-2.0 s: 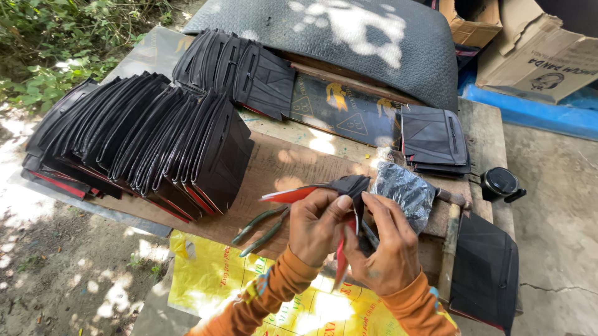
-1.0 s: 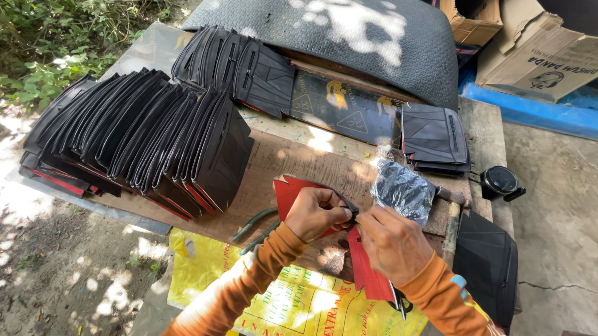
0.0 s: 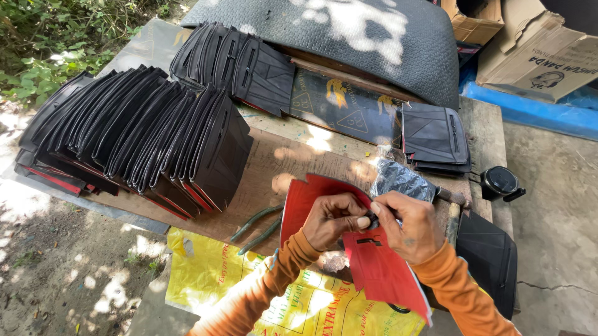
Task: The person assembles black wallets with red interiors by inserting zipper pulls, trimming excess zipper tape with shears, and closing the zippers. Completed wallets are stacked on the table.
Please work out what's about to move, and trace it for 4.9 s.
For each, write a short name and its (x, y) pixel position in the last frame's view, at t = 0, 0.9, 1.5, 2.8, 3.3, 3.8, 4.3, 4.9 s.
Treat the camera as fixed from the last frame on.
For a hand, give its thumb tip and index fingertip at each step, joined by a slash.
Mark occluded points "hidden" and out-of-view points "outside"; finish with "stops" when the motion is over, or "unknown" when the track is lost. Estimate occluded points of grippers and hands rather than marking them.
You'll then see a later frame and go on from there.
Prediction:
black wallet with red lining: (353, 235) (337, 191) (338, 197) (341, 246) (345, 237) (359, 238) (364, 237) (369, 240)
left hand: (366, 222)/(362, 220) (361, 204)/(356, 199) (364, 216)/(371, 206) (345, 240)/(370, 230) (351, 218)/(348, 207) (346, 224)/(350, 219) (365, 222)/(361, 216) (366, 227)/(363, 226)
right hand: (374, 203)/(374, 203) (377, 214)/(374, 193) (376, 210)/(378, 199) (373, 222)/(374, 215) (382, 216)/(381, 204) (383, 226)/(381, 217) (387, 227)/(390, 216) (387, 229)/(389, 220)

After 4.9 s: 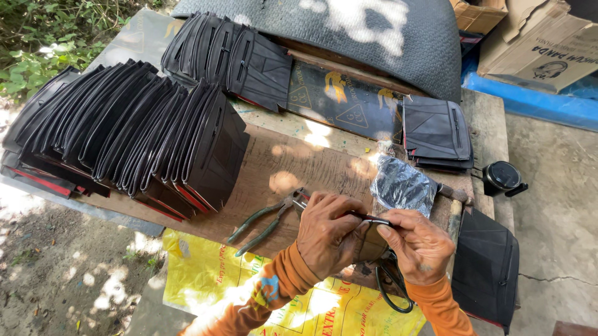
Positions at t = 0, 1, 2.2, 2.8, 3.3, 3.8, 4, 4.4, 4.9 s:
black wallet with red lining: (367, 240) (361, 241) (365, 252) (363, 251) (397, 189) (399, 181) (401, 177) (398, 181) (388, 188)
green-handled pliers: (267, 219) (267, 219) (267, 219) (267, 219) (279, 208) (326, 265) (342, 270) (340, 267) (338, 269)
left hand: (363, 227)/(361, 226) (353, 231)/(353, 231) (356, 257)/(341, 253) (348, 330)/(366, 311) (276, 230)/(265, 218) (324, 291)/(318, 280) (332, 309)/(332, 291) (332, 304)/(331, 282) (331, 303)/(325, 289)
right hand: (385, 228)/(387, 218) (376, 228)/(379, 221) (408, 256)/(406, 251) (394, 296)/(381, 264) (391, 238)/(386, 228) (392, 219)/(396, 196) (389, 218)/(396, 193) (406, 228)/(387, 220) (395, 228)/(379, 224)

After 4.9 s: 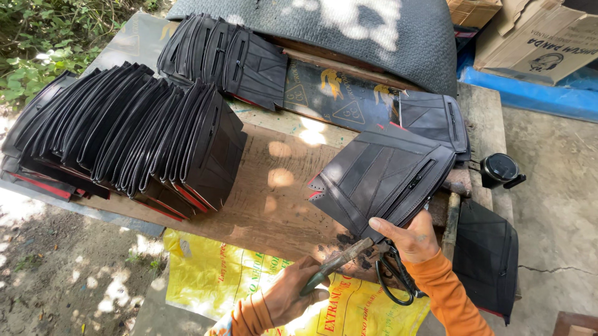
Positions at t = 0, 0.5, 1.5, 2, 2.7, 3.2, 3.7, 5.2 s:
black wallet with red lining: (383, 182) (368, 196) (441, 119) (430, 114) stops
black wallet with red lining: (216, 150) (216, 150) (216, 150) (221, 143) (269, 179) (292, 225) (299, 224) (303, 237)
green-handled pliers: (335, 264) (330, 283) (289, 213) (270, 216) hidden hidden hidden hidden
large black-handled shears: (389, 256) (389, 256) (389, 256) (389, 256) (388, 252) (398, 249) (372, 231) (370, 205)
left hand: (330, 299)/(324, 285) (320, 311)/(313, 302) (292, 240)/(281, 215) (221, 181)/(203, 153) (240, 180)/(239, 168) (295, 200)/(292, 177) (308, 188)/(311, 178) (316, 202)/(327, 191)
right hand: (392, 222)/(376, 219) (364, 246)/(378, 222) (466, 130)/(473, 118) (430, 173)/(439, 161) (398, 280)/(405, 261) (396, 282)/(399, 269) (378, 258)/(391, 242) (387, 223)/(403, 209)

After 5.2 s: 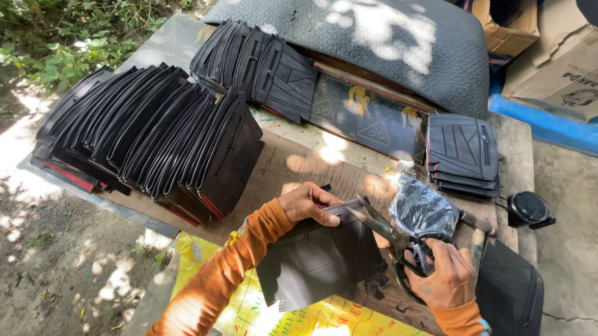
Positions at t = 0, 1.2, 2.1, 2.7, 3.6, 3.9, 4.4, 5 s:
black wallet with red lining: (316, 257) (301, 269) (297, 222) stops
large black-handled shears: (397, 241) (421, 244) (412, 274) (410, 272) (412, 274) (412, 264) (412, 265) (421, 264)
left hand: (334, 225)/(346, 214) (330, 238)/(349, 225) (328, 247)/(333, 240) stops
right hand: (407, 254)/(426, 242) (431, 248)/(444, 243) (418, 296)/(438, 270) (416, 293)/(431, 269) (420, 295)/(435, 273) (435, 282)/(448, 268) (433, 279)/(449, 266) (431, 281)/(444, 271)

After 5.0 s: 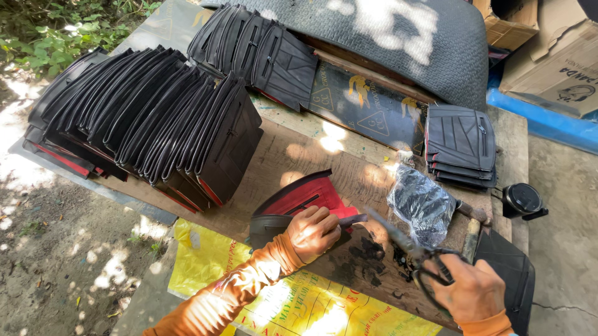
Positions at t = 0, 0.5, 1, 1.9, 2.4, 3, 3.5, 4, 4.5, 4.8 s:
black wallet with red lining: (299, 210) (303, 227) (318, 208) (303, 177) stops
large black-handled shears: (418, 254) (427, 258) (448, 257) (348, 271) (312, 263) (279, 234) (283, 229) (277, 225) (267, 247) (267, 238)
left hand: (331, 238)/(333, 231) (315, 197)/(304, 180) (343, 223)/(343, 212) (359, 323)/(350, 287) (307, 310)/(308, 268) (242, 251)/(250, 238) (248, 242)/(255, 232) (249, 243)/(254, 237) (235, 270)/(247, 241) (235, 263)/(246, 231)
right hand: (427, 270)/(440, 261) (431, 273)/(449, 268) (439, 279)/(468, 265) (339, 294)/(348, 275) (310, 295)/(312, 264) (337, 222)/(338, 212) (335, 213)/(334, 209) (347, 203)/(347, 204) (340, 207)/(343, 209) (346, 202)/(345, 198)

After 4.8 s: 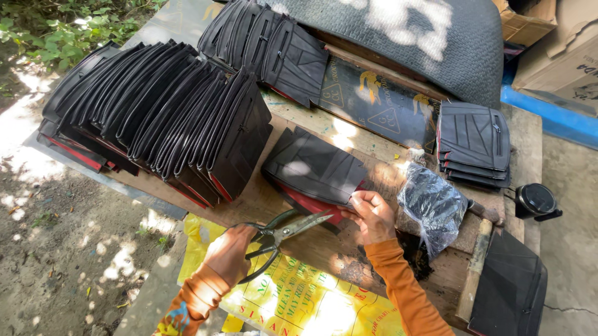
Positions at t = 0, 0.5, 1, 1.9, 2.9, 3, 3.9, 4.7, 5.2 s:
large black-handled shears: (277, 236) (278, 225) (284, 214) (293, 209) (296, 206) (296, 206) (297, 204) (354, 239) (363, 242)
left hand: (244, 261)/(256, 230) (243, 247)/(256, 218) (250, 228)/(260, 204) (257, 225)/(269, 199) (259, 221)/(273, 198) (259, 221)/(273, 199) (267, 220)/(274, 202) (337, 264)/(340, 242) (337, 206)/(346, 197)
right hand: (357, 201)/(355, 197) (348, 204)/(355, 195) (349, 204)/(347, 202) (355, 206)/(361, 196) (354, 199)/(351, 201) (353, 201)/(349, 201) (350, 200)/(355, 204) (427, 264)/(425, 257) (413, 254)/(410, 244)

